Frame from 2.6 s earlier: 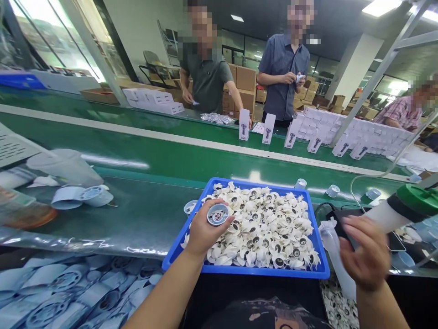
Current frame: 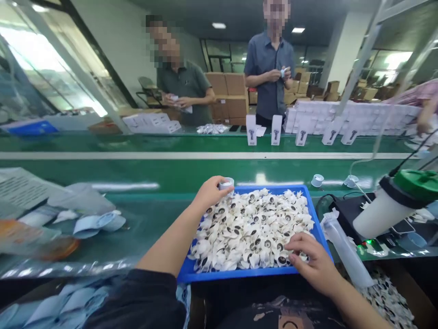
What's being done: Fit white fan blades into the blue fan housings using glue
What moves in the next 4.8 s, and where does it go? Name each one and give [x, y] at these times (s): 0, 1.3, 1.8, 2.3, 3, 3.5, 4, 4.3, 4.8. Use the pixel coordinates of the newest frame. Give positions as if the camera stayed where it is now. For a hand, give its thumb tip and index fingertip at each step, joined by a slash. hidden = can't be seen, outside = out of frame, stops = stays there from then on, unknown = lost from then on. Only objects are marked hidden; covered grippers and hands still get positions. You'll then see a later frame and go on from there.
light blue fan housing: [227, 184] [244, 184] stops
light blue fan housing: hidden hidden hidden [190, 227] [279, 255] [283, 266] [220, 221] [225, 223] [234, 224]
white glue dispenser with green cap: [390, 206] [378, 203] [383, 212] [381, 209] [344, 186] [346, 199] [373, 205] [381, 188] [381, 188]
right hand: [291, 254]/[283, 250] [369, 202]/[374, 200] [369, 216]/[373, 201] [365, 214]/[369, 198] [351, 208]/[317, 187] [357, 217]/[315, 210] [359, 221]/[396, 198] [300, 221]/[295, 213] [291, 239]/[280, 240]

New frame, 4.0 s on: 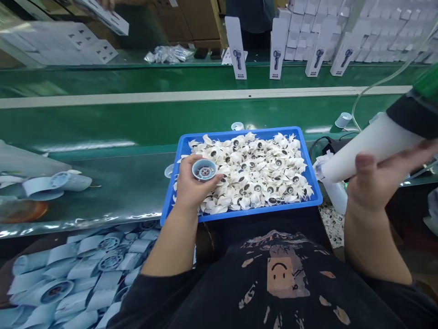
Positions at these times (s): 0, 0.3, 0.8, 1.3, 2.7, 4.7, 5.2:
light blue fan housing: [204, 170] [212, 171] [226, 173] [231, 173] [262, 192] [230, 125] [230, 125]
white glue dispenser with green cap: [383, 137] [403, 114] [403, 114] [403, 114] [403, 114] hidden hidden
left hand: [222, 173]/[200, 156] [223, 174]/[209, 161] [225, 175]/[213, 162] [224, 176]/[212, 164] [246, 192]/[246, 180] [150, 247]/[140, 250] unknown
right hand: [368, 154]/[435, 116] [290, 165]/[286, 157] [281, 182]/[270, 183] [261, 177]/[259, 179] [241, 195]/[244, 187] unknown

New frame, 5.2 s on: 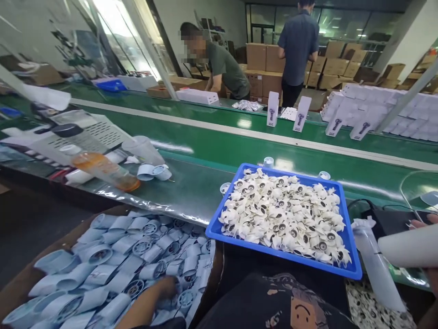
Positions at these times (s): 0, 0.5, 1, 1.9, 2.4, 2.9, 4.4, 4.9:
light blue fan housing: hidden [165, 216] [273, 215] [317, 267] [318, 266] [261, 205] [284, 238] [281, 229]
white glue dispenser with green cap: hidden [431, 242] outside [417, 213] [415, 212] outside stops
white fan blade: hidden hidden hidden hidden hidden hidden [293, 239] [282, 229]

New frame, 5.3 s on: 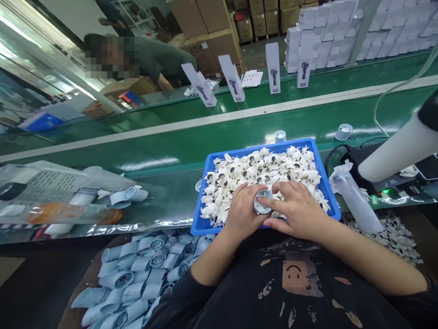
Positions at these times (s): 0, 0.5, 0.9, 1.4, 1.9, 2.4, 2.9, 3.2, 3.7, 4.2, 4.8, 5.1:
light blue fan housing: [263, 202] [261, 213] [259, 204] [262, 205] [258, 209] [255, 213] [255, 211] [253, 209] [163, 197] [257, 216] [267, 218] [268, 217]
white fan blade: [263, 202] [263, 203] [264, 204] [264, 205] [259, 209] [255, 213] [255, 211] [253, 209] hidden hidden hidden hidden
left hand: [270, 204]/[267, 189] [267, 218]/[268, 204] [265, 211]/[267, 197] [273, 214]/[270, 196] [270, 216]/[266, 197] [265, 212]/[257, 200] [265, 210]/[257, 198] [265, 210]/[258, 197] [172, 196]/[148, 190] [272, 223]/[266, 197] [282, 227]/[276, 205] [282, 229]/[275, 209]
right hand: [262, 223]/[259, 201] [261, 216]/[265, 216] [260, 206]/[260, 207] [265, 205]/[258, 204] [255, 239]/[259, 224] [254, 236]/[260, 214] [256, 239]/[259, 216] [252, 236]/[254, 213] [303, 217]/[296, 212] [262, 214]/[259, 211] [267, 218]/[273, 223] [269, 215]/[272, 223]

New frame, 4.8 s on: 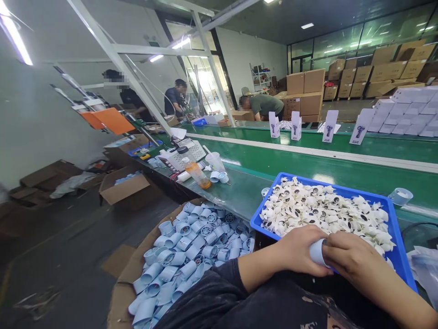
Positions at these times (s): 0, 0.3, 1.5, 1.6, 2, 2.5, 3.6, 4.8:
light blue fan housing: [319, 252] [318, 252] [323, 259] [324, 260] [324, 260] [322, 261] [325, 266] [327, 253]
left hand: [331, 273]/[330, 245] [329, 275]/[327, 249] [331, 284]/[332, 253] [331, 282]/[333, 255] [333, 284]/[333, 254] [331, 287]/[335, 255] [334, 287]/[337, 264] [343, 286]/[329, 240]
right hand: [323, 250]/[325, 260] [323, 250]/[322, 261] [331, 260]/[328, 266] [332, 261]/[329, 267] [332, 262]/[328, 267] [328, 263]/[328, 271] [325, 264]/[330, 272] [334, 256]/[327, 256]

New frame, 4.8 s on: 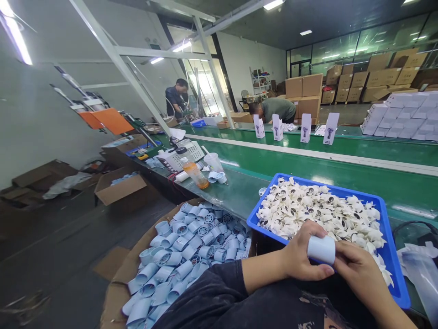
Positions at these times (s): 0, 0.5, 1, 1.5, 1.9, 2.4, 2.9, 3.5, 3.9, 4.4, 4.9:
light blue fan housing: [321, 249] [326, 246] [331, 251] [323, 248] [306, 234] [308, 236] [314, 243] [312, 244] [312, 246] [309, 243] hidden
white fan blade: hidden hidden hidden [344, 255] [353, 248] [350, 246] [326, 248] [325, 249] [317, 249] [312, 244] hidden
left hand: [335, 281]/[323, 237] [336, 267]/[329, 239] [339, 279]/[334, 242] [325, 266]/[327, 242] [313, 256]/[304, 223] [312, 257]/[307, 224] [320, 269]/[322, 232] [319, 271]/[318, 233] [316, 272]/[316, 231] [308, 268]/[309, 228] unknown
right hand: [327, 252]/[321, 253] [328, 244]/[322, 253] [345, 258]/[341, 258] [343, 259]/[337, 251] [369, 257]/[344, 241] [363, 252]/[343, 240] [332, 252]/[325, 244] [331, 254]/[323, 248] [327, 259]/[324, 262] [331, 284]/[319, 247] [369, 273]/[360, 260]

